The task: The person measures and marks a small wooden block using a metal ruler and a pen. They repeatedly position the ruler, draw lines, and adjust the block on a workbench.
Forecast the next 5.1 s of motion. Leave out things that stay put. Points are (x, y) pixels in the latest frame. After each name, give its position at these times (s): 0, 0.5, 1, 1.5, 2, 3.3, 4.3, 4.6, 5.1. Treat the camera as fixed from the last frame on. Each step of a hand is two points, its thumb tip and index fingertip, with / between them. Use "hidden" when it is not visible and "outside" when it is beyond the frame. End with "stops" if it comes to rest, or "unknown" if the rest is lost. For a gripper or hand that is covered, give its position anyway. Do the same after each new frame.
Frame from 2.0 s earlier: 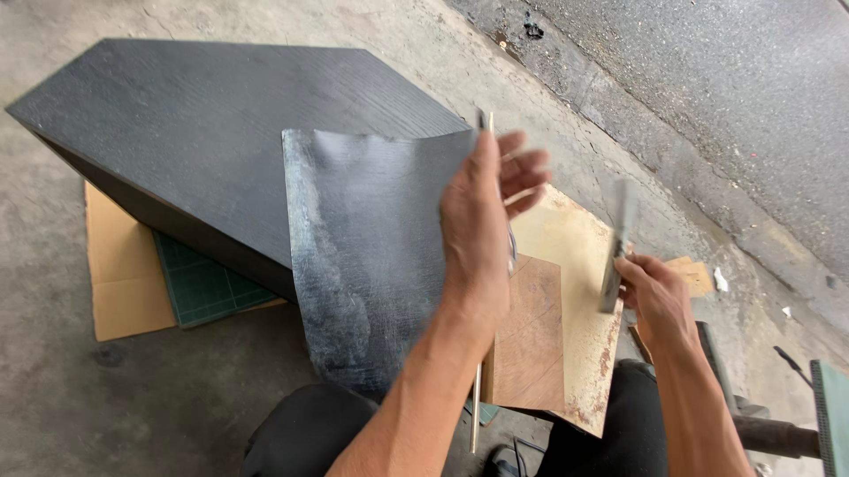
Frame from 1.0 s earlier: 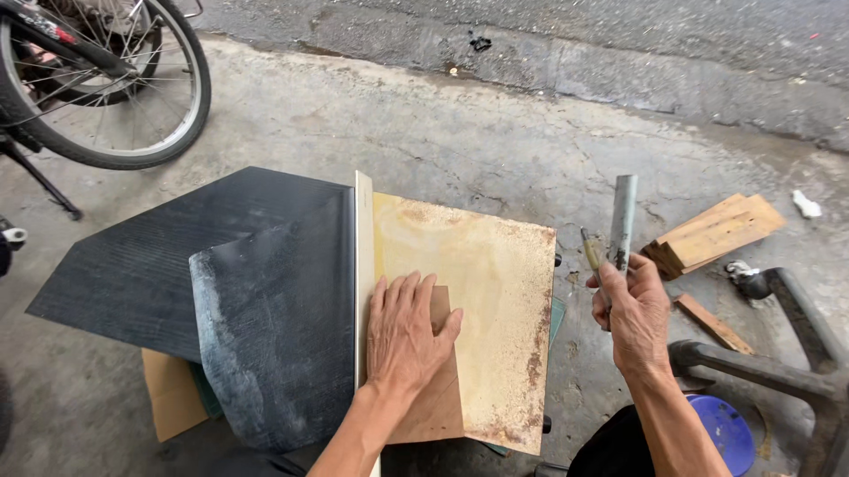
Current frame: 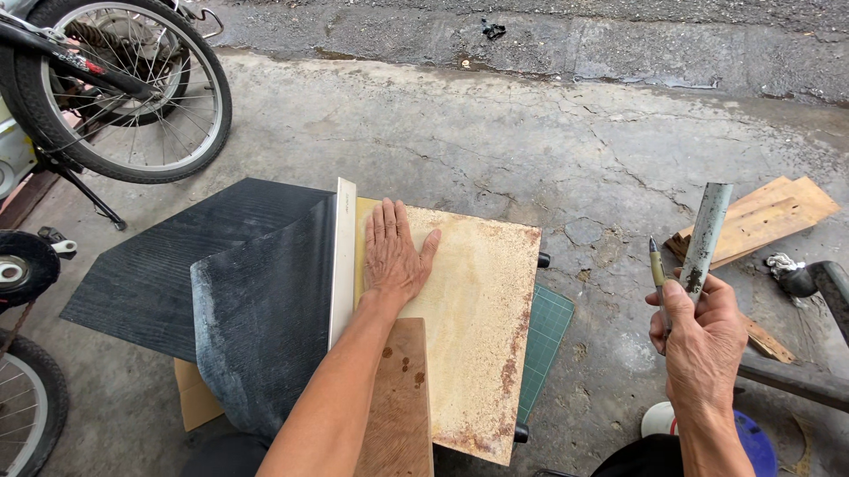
short metal ruler: (696, 258) (692, 260) (698, 265) (700, 273) (696, 281) (725, 293) (703, 293) (689, 294) (690, 294)
pen with olive grip: (661, 288) (656, 292) (663, 297) (666, 307) (663, 312) (693, 323) (674, 330) (664, 330) (665, 331)
left hand: (435, 234)/(398, 202) (462, 243)/(426, 207) (517, 262)/(490, 220) (564, 318)/(535, 265) (531, 279)/(496, 237) (517, 275)/(489, 233) (564, 394)/(538, 327) (564, 457)/(532, 383) outside/(522, 433)
right hand: (670, 284)/(683, 278) (666, 285)/(678, 276) (672, 289)/(682, 281) (674, 294)/(684, 286) (671, 299)/(678, 293) (700, 311)/(705, 304) (682, 315)/(688, 305) (669, 315)/(673, 306) (668, 318)/(674, 309)

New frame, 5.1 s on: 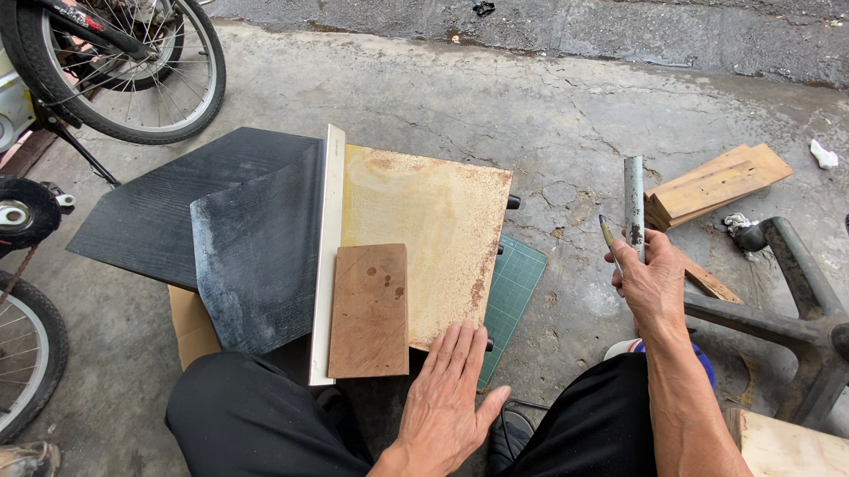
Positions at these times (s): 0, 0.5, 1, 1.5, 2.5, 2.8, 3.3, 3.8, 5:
short metal ruler: (635, 220) (636, 222) (633, 221) (628, 223) (620, 220) (620, 221) (620, 222) (622, 223) (451, 258)
pen with olive grip: (614, 254) (614, 256) (613, 253) (610, 256) (604, 256) (604, 257) (605, 258) (605, 259) (431, 315)
left hand: (507, 390)/(484, 330) (520, 340)/(495, 286) (518, 355)/(494, 300) (507, 418)/(471, 352) (478, 413)/(468, 398) (462, 419)/(459, 402) (468, 414)/(461, 395) (483, 416)/(477, 397) (401, 286)/(432, 285)
right hand: (616, 241)/(623, 235) (618, 242)/(623, 238) (616, 244)/(622, 238) (611, 243)/(618, 240) (603, 241)/(611, 238) (604, 242)/(611, 238) (604, 243)/(613, 239) (604, 244)/(612, 240) (466, 283)/(463, 272)

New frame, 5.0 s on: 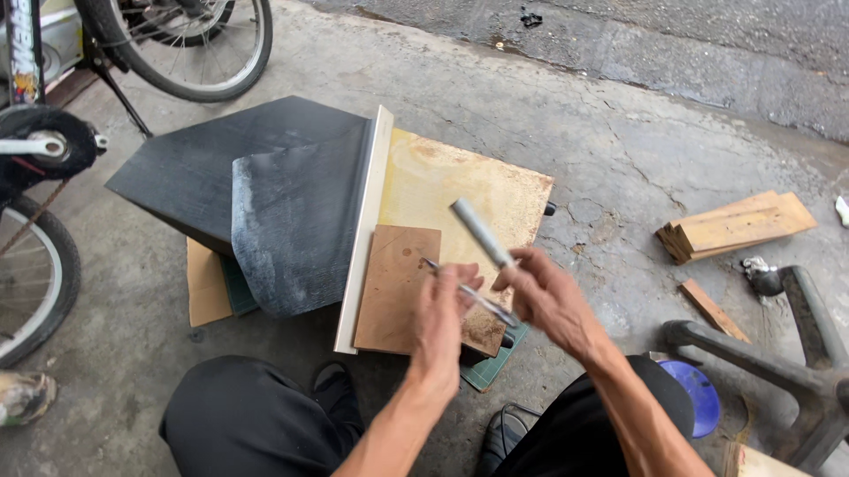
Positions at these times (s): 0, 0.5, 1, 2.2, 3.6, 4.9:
short metal ruler: (491, 244) (508, 179) (523, 180) (546, 184) (474, 207) (479, 207)
pen with olive grip: (470, 293) (292, 246) (324, 261) (342, 230) (331, 222) (341, 221)
left hand: (448, 259)/(472, 265) (295, 210)/(324, 223) (319, 230)/(335, 253) (345, 221)/(349, 250) (330, 219)/(335, 243) (335, 216)/(349, 231)
right hand: (504, 269)/(499, 260) (528, 185)/(529, 187) (527, 182)/(531, 178) (546, 190)/(552, 182) stops

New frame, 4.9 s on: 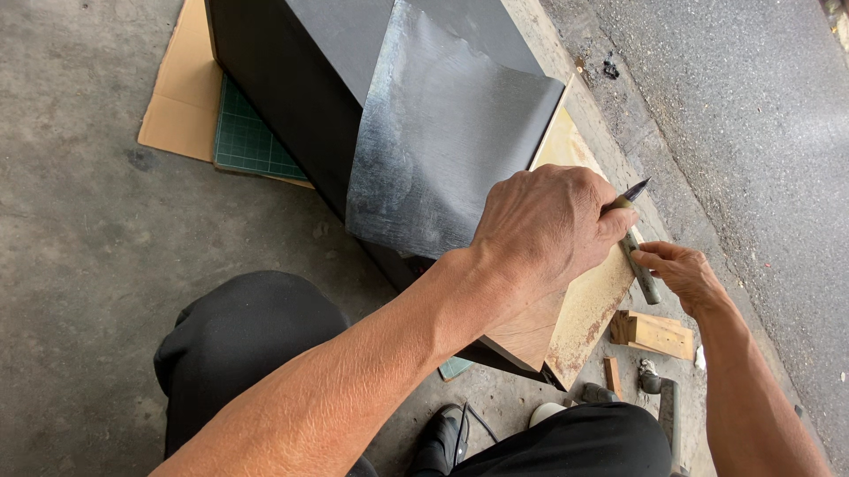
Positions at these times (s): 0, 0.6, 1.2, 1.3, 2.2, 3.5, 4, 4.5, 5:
left hand: (619, 210)/(589, 224) (621, 210)/(592, 223) (623, 214)/(591, 223) (620, 212)/(591, 223) (614, 215)/(585, 229) (615, 221)/(588, 231) stops

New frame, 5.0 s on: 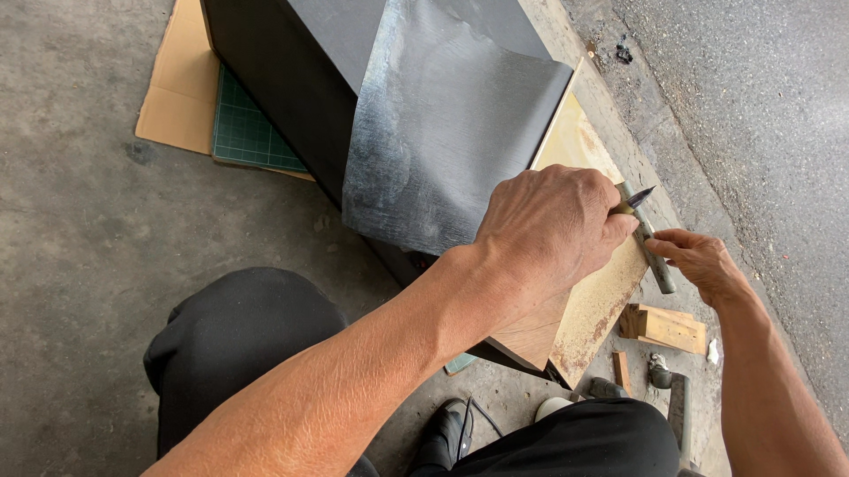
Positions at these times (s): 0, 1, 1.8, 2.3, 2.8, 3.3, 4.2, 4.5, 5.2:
short metal ruler: (646, 238) (641, 264) (637, 265) (638, 265) (637, 265) (636, 266) (638, 267) (639, 265) (636, 274)
left hand: (622, 219)/(591, 223) (625, 220)/(592, 220) (622, 221)/(589, 230) (619, 219)/(587, 235) (614, 225)/(585, 240) (615, 223)/(588, 234) (613, 225)/(585, 224) stops
right hand: (648, 246)/(649, 237) (638, 263)/(637, 256) (638, 263)/(636, 259) (638, 264)/(636, 257) (638, 262)/(638, 253) (637, 262)/(638, 257) (636, 262)/(637, 258) (637, 263)/(637, 257) (635, 269)/(633, 268)

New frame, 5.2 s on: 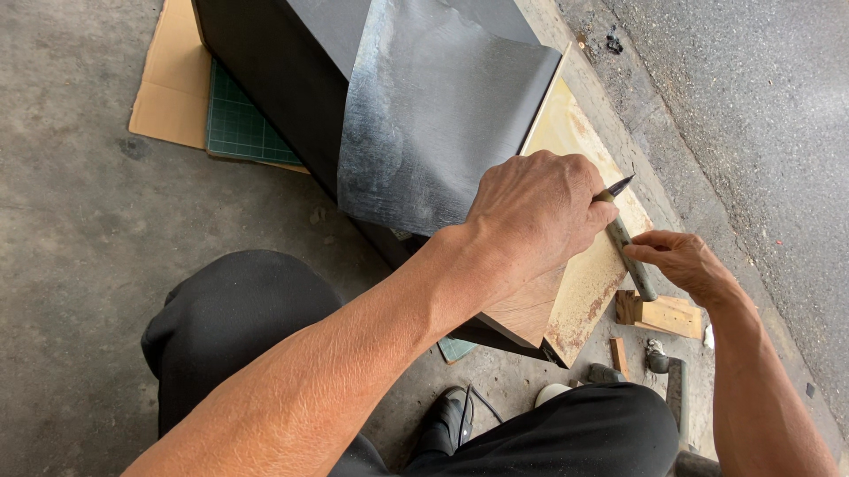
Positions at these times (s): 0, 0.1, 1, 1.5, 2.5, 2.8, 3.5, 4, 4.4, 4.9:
short metal ruler: (627, 252) (626, 255) (621, 258) (618, 259) (615, 274) (616, 275) (615, 273) (626, 261) (629, 244) (635, 211)
pen with olive grip: (590, 204) (591, 204) (600, 203) (604, 204) (613, 207) (615, 208) (612, 207) (611, 206) (672, 229) (789, 359)
left hand: (602, 204)/(572, 204) (603, 207)/(571, 207) (606, 206)/(578, 206) (608, 206)/(584, 202) (607, 212)/(597, 205) (610, 214)/(596, 208) (610, 214)/(596, 206) (614, 205)/(587, 211) (685, 181)/(663, 201) (714, 286)/(626, 283)
right hand: (627, 250)/(625, 250) (625, 253)/(622, 256) (623, 254)/(624, 251) (622, 256)/(618, 255) (621, 261)/(619, 261) (622, 262)/(619, 259) (623, 261)/(618, 261) (627, 240)/(621, 240) (651, 201)/(651, 194) (792, 330)/(757, 304)

